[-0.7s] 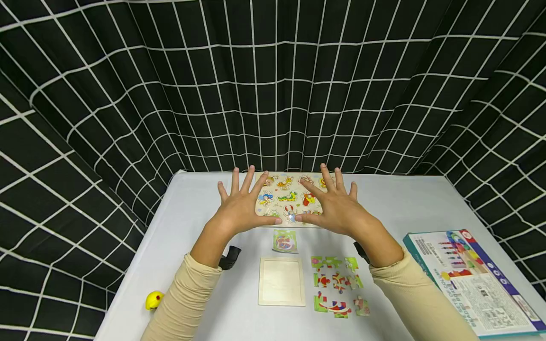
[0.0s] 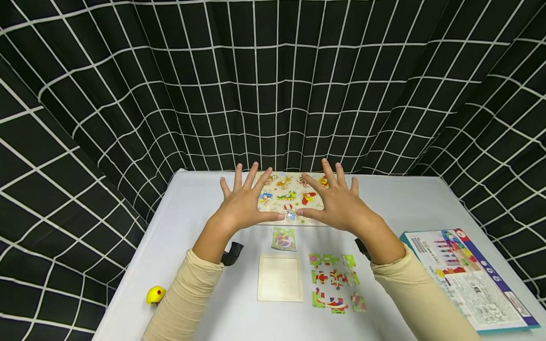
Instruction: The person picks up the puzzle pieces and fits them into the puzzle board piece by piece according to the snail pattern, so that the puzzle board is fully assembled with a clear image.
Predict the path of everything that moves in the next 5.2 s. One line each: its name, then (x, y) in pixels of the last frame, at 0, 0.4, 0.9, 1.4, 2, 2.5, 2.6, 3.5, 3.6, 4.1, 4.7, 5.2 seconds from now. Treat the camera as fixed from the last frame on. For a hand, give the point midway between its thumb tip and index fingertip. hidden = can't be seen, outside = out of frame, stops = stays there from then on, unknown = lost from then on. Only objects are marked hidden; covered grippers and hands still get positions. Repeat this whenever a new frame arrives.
green corner puzzle piece with pink flower: (316, 260) (316, 260) (316, 260) (313, 253) (288, 255) (267, 257) stops
green edge puzzle piece: (331, 260) (331, 260) (331, 260) (331, 260) (331, 260) (331, 260) (331, 260) (331, 260) (330, 259) (328, 254) (318, 252) (282, 258)
left hand: (282, 192) (275, 228) (266, 267) stops
right hand: (306, 192) (318, 222) (319, 256) (319, 255) (294, 257) (274, 258) (273, 258) (288, 255) (300, 253) (335, 256) (323, 253) (286, 259)

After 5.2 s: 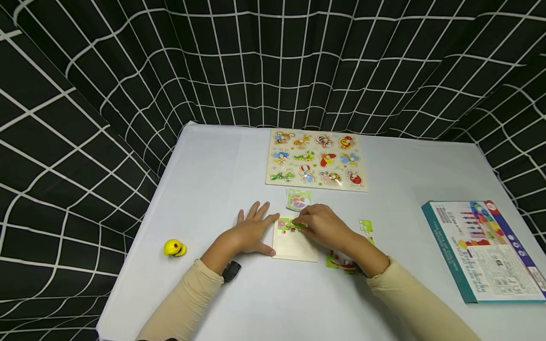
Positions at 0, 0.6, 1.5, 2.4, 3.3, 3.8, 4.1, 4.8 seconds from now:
right hand: (304, 228) (302, 227) (302, 226) (301, 226) (301, 227) (303, 230) (350, 220) (376, 227)

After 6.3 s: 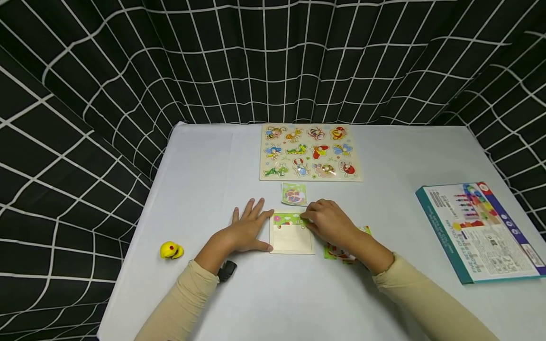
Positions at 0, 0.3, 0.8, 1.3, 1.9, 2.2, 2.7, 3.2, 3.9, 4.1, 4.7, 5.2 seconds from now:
green edge puzzle piece with red shell tab: hidden hidden (331, 231) (305, 232) (279, 231) stops
red snail shell center puzzle piece: (349, 231) (349, 231) (349, 231) (349, 231) (349, 231) (349, 231) (349, 231) (348, 232) (347, 234) (338, 232) (292, 233) (291, 232)
right hand: (310, 223) (317, 221) (337, 233) (311, 235) (284, 233) (285, 231) (290, 234) (349, 230) (353, 234) (344, 233) (300, 234) (298, 233)

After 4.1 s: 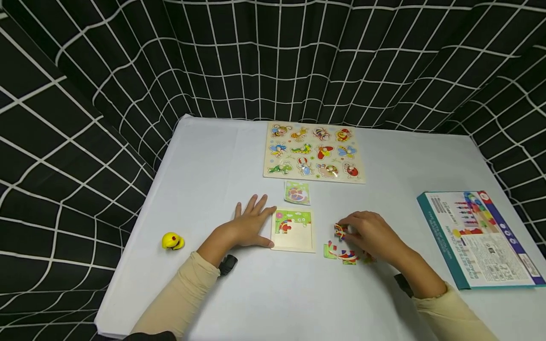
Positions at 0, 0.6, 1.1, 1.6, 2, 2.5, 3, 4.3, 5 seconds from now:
red snail shell center puzzle piece: (340, 231) (294, 230) stops
green and white edge puzzle piece with red tip: (365, 233) (365, 233) (365, 233) (365, 233) (365, 233) (364, 233) (326, 230) (306, 228) (305, 228)
right hand: (345, 233) (302, 232) (300, 230) (328, 231) (373, 235) (374, 236) (336, 235) (312, 234) (339, 255)

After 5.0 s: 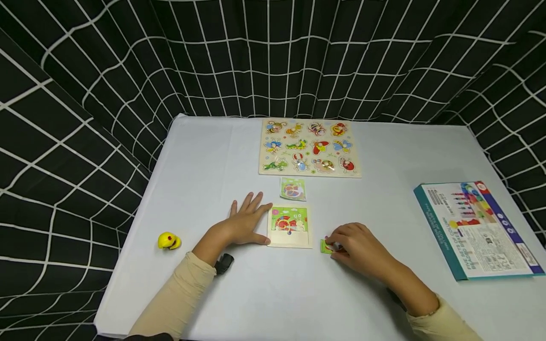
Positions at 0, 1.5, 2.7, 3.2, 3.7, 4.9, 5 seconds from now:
green corner puzzle piece with shell rim: (327, 246) (276, 236) stops
red and purple striped puzzle piece: hidden hidden (343, 250) (343, 253) (301, 239) (288, 237) (288, 237)
right hand: (335, 251) (285, 238) (343, 249) (349, 255) (309, 242) (303, 244) (312, 243)

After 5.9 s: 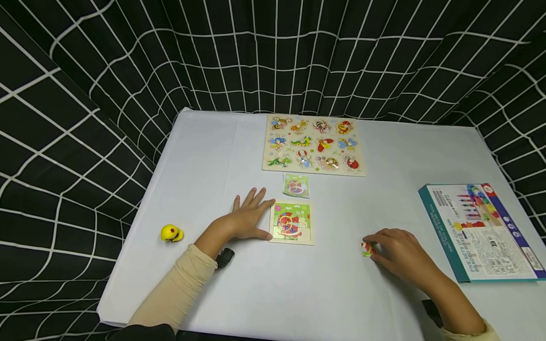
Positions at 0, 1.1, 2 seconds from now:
red and green corner puzzle piece: (369, 249) (306, 235) (303, 236)
right hand: (373, 250) (311, 237) (312, 241)

